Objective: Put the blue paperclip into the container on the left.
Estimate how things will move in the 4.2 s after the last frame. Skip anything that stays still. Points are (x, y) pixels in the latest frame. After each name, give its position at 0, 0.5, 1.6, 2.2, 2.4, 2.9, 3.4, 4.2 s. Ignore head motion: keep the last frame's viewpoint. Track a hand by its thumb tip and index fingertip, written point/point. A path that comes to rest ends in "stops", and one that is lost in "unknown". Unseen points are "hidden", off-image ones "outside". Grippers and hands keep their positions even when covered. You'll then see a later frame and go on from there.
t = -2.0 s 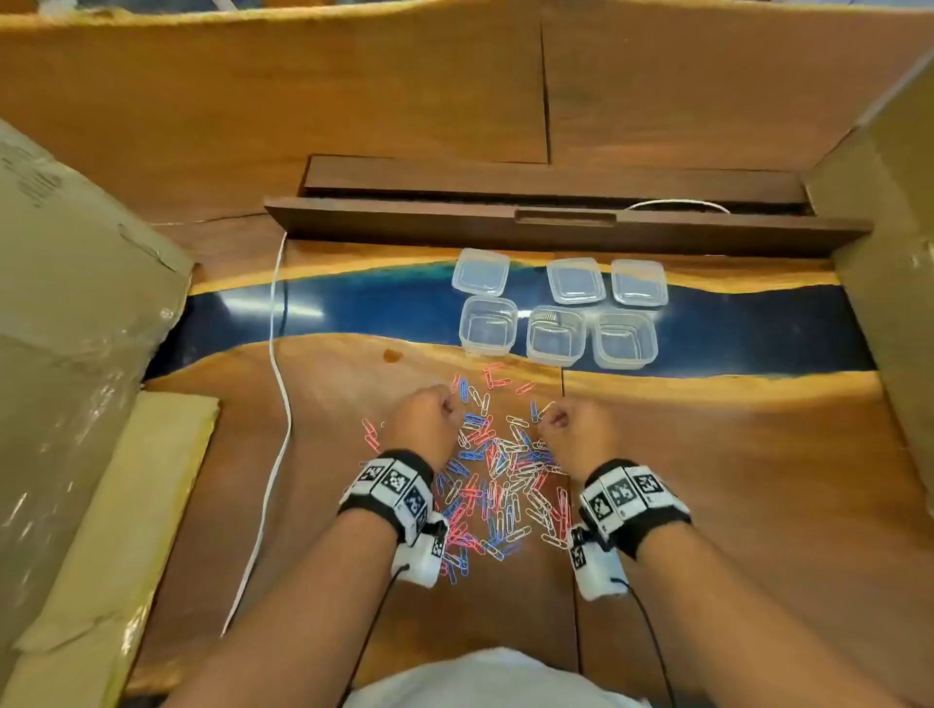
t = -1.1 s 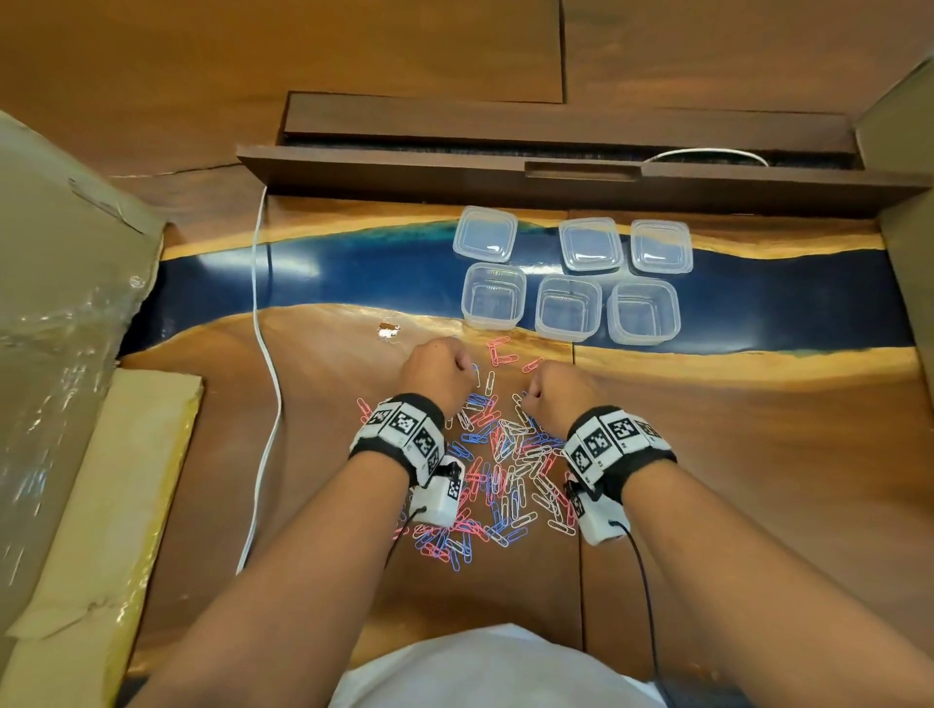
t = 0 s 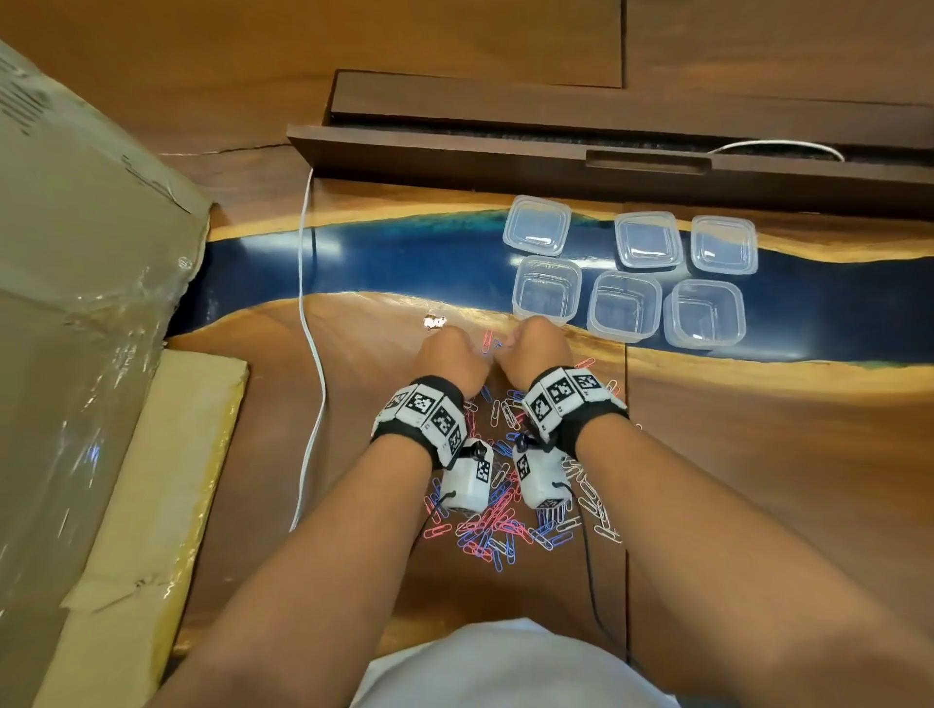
bunch of blue paperclips: hidden (442, 399) (429, 395) hidden hidden hidden (490, 370) hidden
bunch of blue paperclips: hidden (536, 391) (532, 417) hidden hidden hidden (564, 375) hidden
left hand: (483, 357)/(474, 363) (456, 383)/(453, 381) (437, 396)/(440, 391) (442, 411)/(430, 417) (444, 404)/(437, 407) (431, 408)/(427, 416) (494, 368)/(506, 349) (499, 287)/(505, 290)
right hand: (505, 349)/(511, 352) (528, 383)/(524, 384) (514, 405)/(505, 395) (477, 371)/(490, 398) (473, 382)/(482, 396) (486, 380)/(498, 409) (557, 372)/(565, 362) (569, 274)/(559, 278)

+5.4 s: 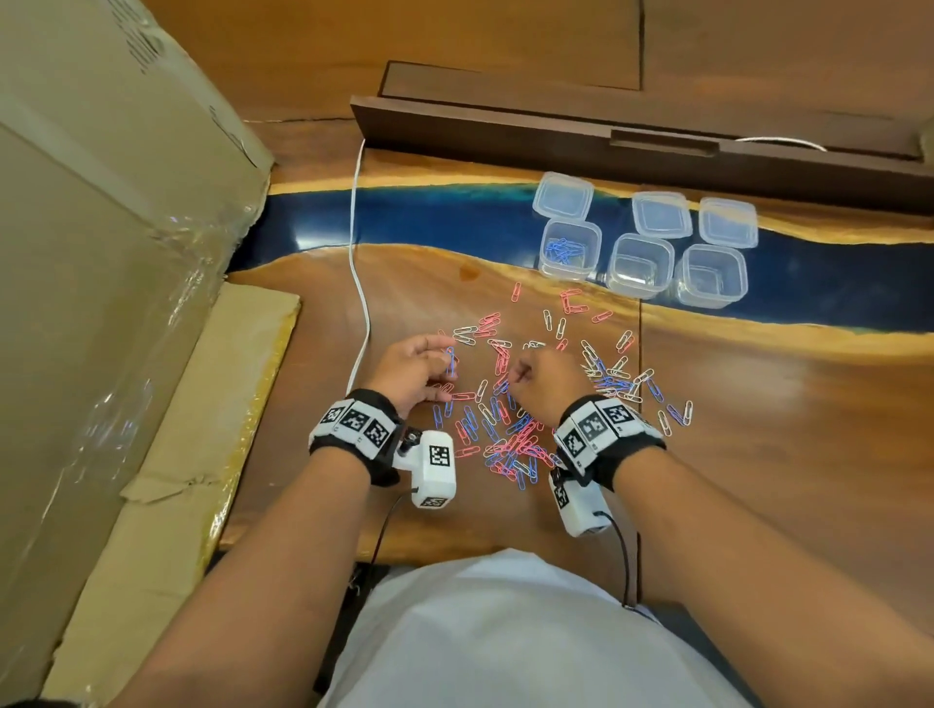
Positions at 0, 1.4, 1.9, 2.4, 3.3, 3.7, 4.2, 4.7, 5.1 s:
bunch of blue paperclips: (450, 359) (417, 404) hidden hidden hidden hidden hidden hidden hidden
left hand: (447, 363)/(455, 348) (423, 401)/(418, 391) (454, 411)/(435, 424) (434, 414)/(435, 425) (459, 411)/(467, 406) (457, 407)/(457, 412) (423, 430)/(446, 416) (467, 439)/(468, 428) (453, 410)/(451, 412)
right hand: (528, 384)/(516, 394) (522, 372)/(509, 370) (490, 406)/(499, 406) (507, 392)/(507, 403) (487, 429)/(497, 435) (495, 430)/(499, 436) (490, 434)/(505, 441) (518, 425)/(518, 410) (503, 409)/(487, 409)

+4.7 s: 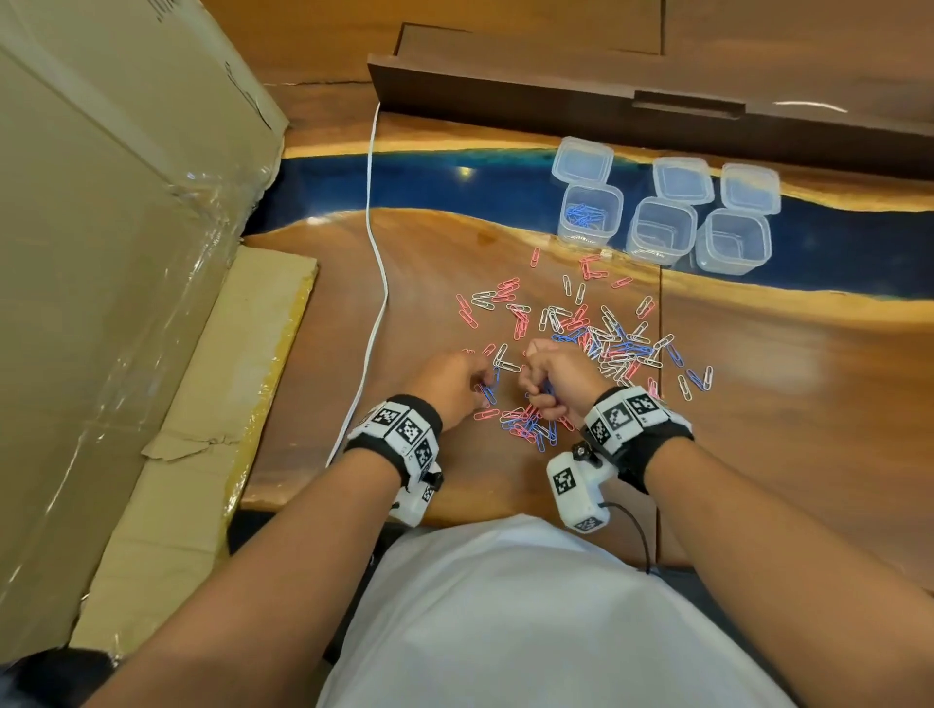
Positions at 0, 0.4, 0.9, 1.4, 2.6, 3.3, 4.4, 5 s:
bunch of blue paperclips: hidden hidden (452, 387) hidden hidden hidden hidden (565, 240)
bunch of blue paperclips: (546, 387) (560, 393) (579, 400) (599, 409) hidden (605, 424) (642, 407) (631, 236)
left hand: (486, 402)/(487, 390) (472, 372)/(472, 373) (471, 362)/(467, 380) (510, 419)/(508, 424) (537, 436)/(538, 432) (538, 432)/(533, 431) (538, 407)/(549, 410) (570, 211)/(596, 216)
right hand: (540, 385)/(541, 369) (523, 370)/(508, 370) (511, 387)/(534, 393) (596, 388)/(584, 399) (576, 426)/(583, 439) (577, 429)/(583, 436) (628, 407)/(650, 400) (654, 193)/(628, 205)

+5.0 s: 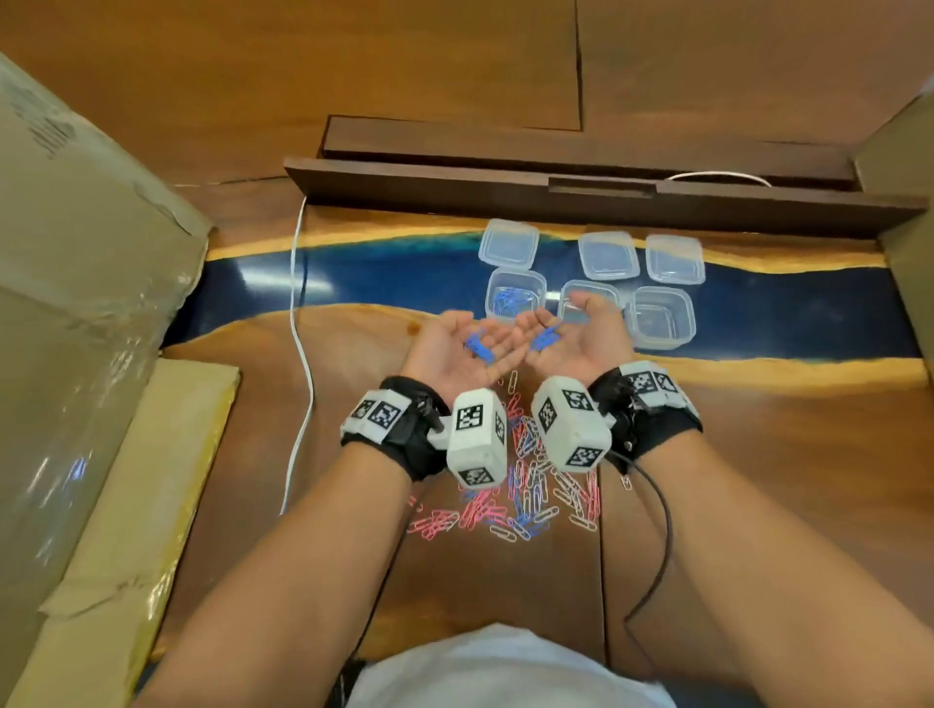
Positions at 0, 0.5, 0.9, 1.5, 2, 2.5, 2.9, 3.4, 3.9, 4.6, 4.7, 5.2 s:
bunch of blue paperclips: hidden hidden hidden hidden hidden hidden hidden (489, 442) hidden hidden hidden (437, 466)
bunch of blue paperclips: hidden hidden hidden hidden hidden hidden hidden (562, 429) (584, 440) hidden hidden hidden
left hand: (480, 320)/(508, 321) (489, 267)/(499, 284) (440, 299)/(450, 298) (444, 280)/(443, 284) (510, 300)/(510, 301) (505, 447)/(500, 446) (501, 431)/(497, 438) (491, 429)/(503, 426) (492, 461)/(497, 454) (486, 446)/(478, 454) (481, 441)/(477, 447) (465, 433)/(459, 452)
right hand: (564, 295)/(539, 309) (555, 242)/(536, 287) (563, 352)/(550, 358) (596, 541)/(595, 553) (578, 504)/(574, 511) (567, 420)/(558, 436) (555, 434)/(557, 430) (571, 434)/(568, 434) (572, 449)/(571, 448) (572, 459)/(592, 456) (592, 467)/(614, 458) (591, 443)/(588, 447)

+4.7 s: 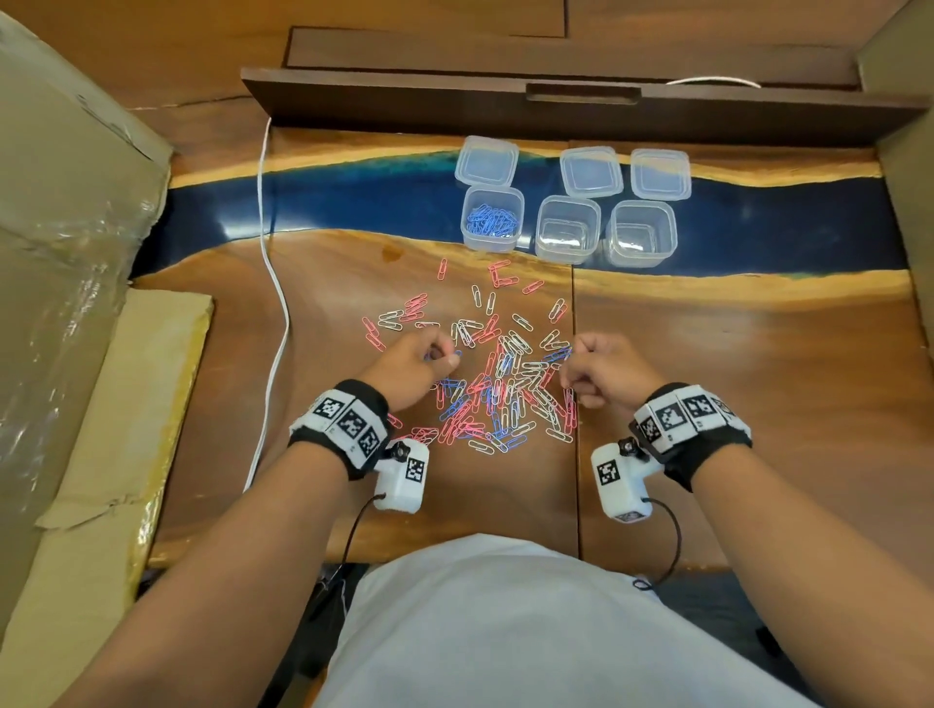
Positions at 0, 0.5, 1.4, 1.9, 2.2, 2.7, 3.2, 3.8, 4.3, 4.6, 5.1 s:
bunch of blue paperclips: hidden (414, 378) (410, 387) (408, 386) (406, 386) (404, 385) hidden hidden hidden hidden (415, 415)
bunch of blue paperclips: hidden hidden hidden hidden (571, 361) (549, 379) hidden hidden hidden (542, 394) hidden
left hand: (457, 355)/(453, 361) (441, 347)/(434, 364) (420, 386)/(408, 377) (419, 371)/(405, 376) (422, 370)/(416, 377) (414, 369)/(411, 364) (407, 400)/(404, 376) (439, 388)/(449, 380) (440, 382)/(436, 389) (447, 382)/(431, 389) (432, 378)/(427, 408)
right hand: (568, 378)/(588, 365) (568, 356)/(565, 360) (563, 365)/(565, 358) (538, 389)/(539, 391) (547, 366)/(550, 376) (537, 339)/(536, 367) (513, 377)/(506, 376) (500, 374)/(496, 378) (491, 364)/(508, 381) (525, 384)/(540, 387) (492, 387)/(497, 400)

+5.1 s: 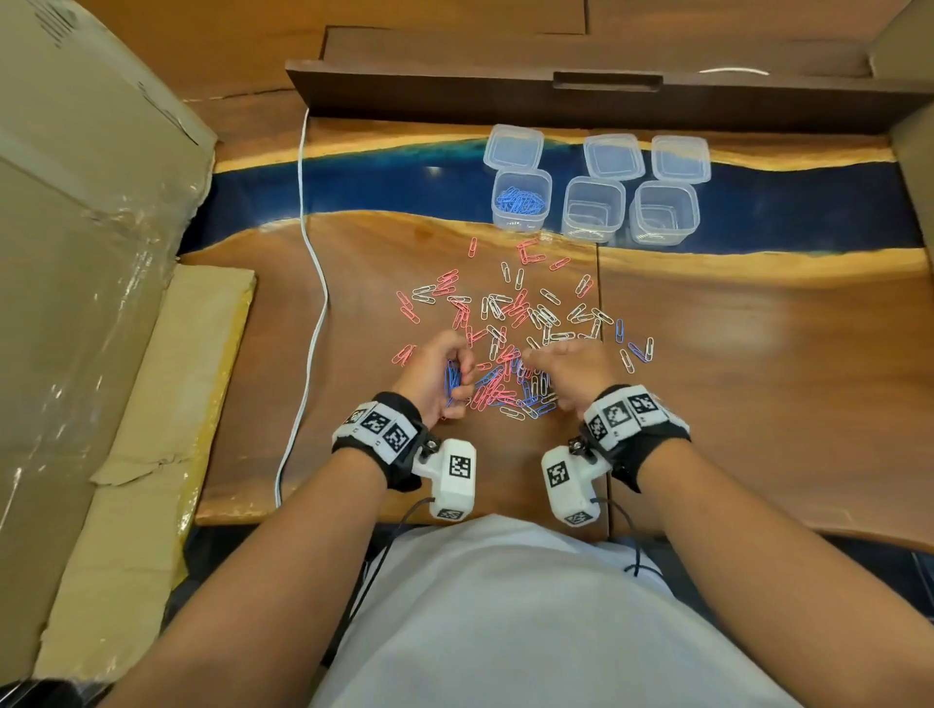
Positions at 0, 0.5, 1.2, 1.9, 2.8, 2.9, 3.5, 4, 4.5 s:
bunch of blue paperclips: (452, 377) (449, 378) (445, 380) hidden hidden hidden hidden (481, 365) (483, 306)
bunch of blue paperclips: hidden hidden hidden hidden (601, 429) (607, 425) (646, 378) hidden hidden
left hand: (468, 343)/(464, 369) (486, 376)/(486, 383) (451, 376)/(452, 361) (486, 358)/(486, 365) (518, 378)/(521, 403) (524, 384)/(524, 406) (534, 388)/(537, 400) (493, 345)/(499, 345) (493, 281)/(497, 284)
right hand: (524, 353)/(528, 367) (529, 358)/(536, 369) (551, 343)/(563, 363) (498, 452)/(499, 436) (582, 415)/(593, 414) (593, 414)/(602, 410) (645, 377)/(614, 355) (618, 321)/(625, 334) (624, 293)/(624, 306)

